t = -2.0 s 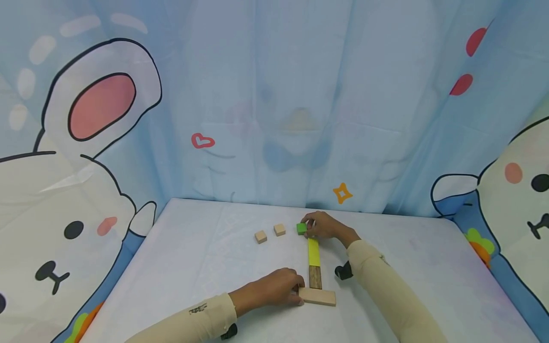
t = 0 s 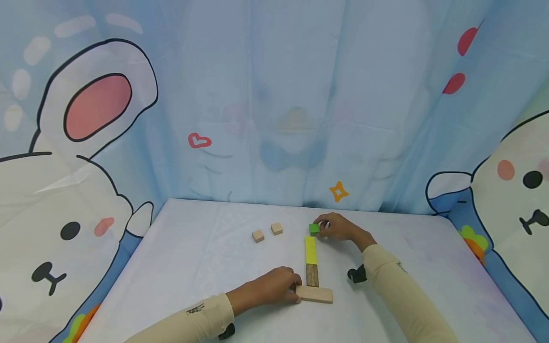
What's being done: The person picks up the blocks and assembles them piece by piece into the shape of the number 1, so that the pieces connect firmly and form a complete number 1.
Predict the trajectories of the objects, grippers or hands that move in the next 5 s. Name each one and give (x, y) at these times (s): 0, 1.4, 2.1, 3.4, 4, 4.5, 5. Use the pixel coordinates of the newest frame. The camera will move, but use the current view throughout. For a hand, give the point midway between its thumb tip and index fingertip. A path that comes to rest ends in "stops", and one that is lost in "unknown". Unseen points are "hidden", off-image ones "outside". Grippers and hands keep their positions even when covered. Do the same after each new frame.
left hand: (315, 290) (315, 290) (315, 289) (292, 232) stops

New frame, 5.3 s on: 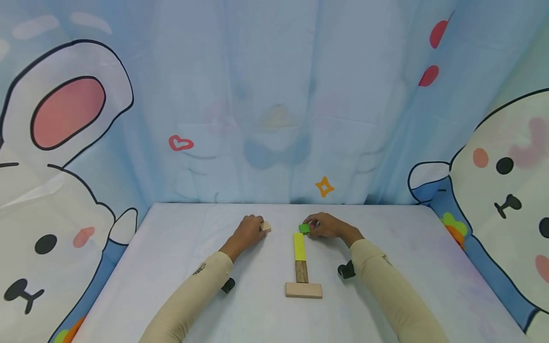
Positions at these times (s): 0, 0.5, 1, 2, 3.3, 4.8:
small plain wooden cube: (266, 227) (266, 226) (267, 227) (275, 227) (288, 228) (294, 227)
left hand: (280, 226) (280, 226) (281, 226) (289, 226) (301, 226) (306, 228)

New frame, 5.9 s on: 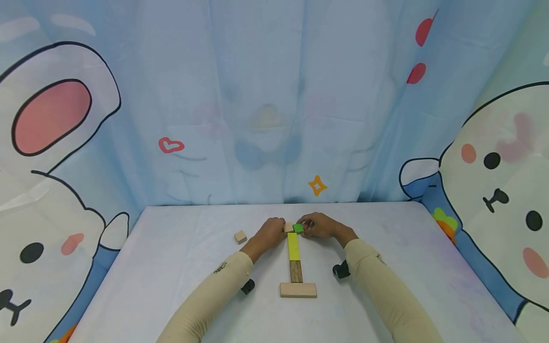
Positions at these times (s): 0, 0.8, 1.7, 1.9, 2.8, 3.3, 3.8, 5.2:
left hand: (301, 229) (301, 230) (296, 228) (294, 228) (284, 225) (273, 223) (263, 226) (256, 237)

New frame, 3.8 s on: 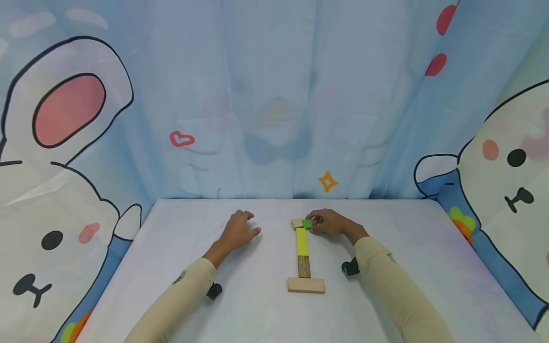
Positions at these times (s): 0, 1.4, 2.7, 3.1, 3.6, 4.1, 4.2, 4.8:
small plain wooden cube: hidden (249, 231) (252, 230) (255, 229) (260, 228) (267, 227) (269, 227) (276, 225)
left hand: (272, 221) (265, 232) (267, 231) (270, 229) (274, 227) (281, 227) (283, 227) (291, 226)

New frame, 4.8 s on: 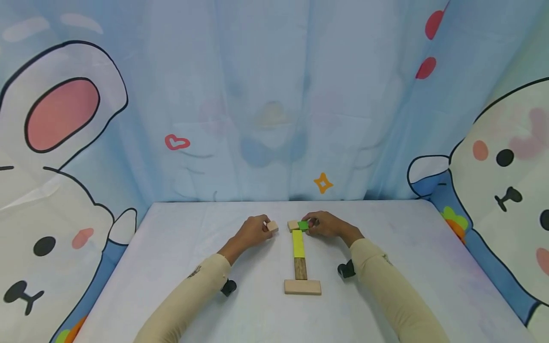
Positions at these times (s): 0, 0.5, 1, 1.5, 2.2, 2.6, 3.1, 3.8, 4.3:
small plain wooden cube: (272, 227) (275, 225) (279, 226) stops

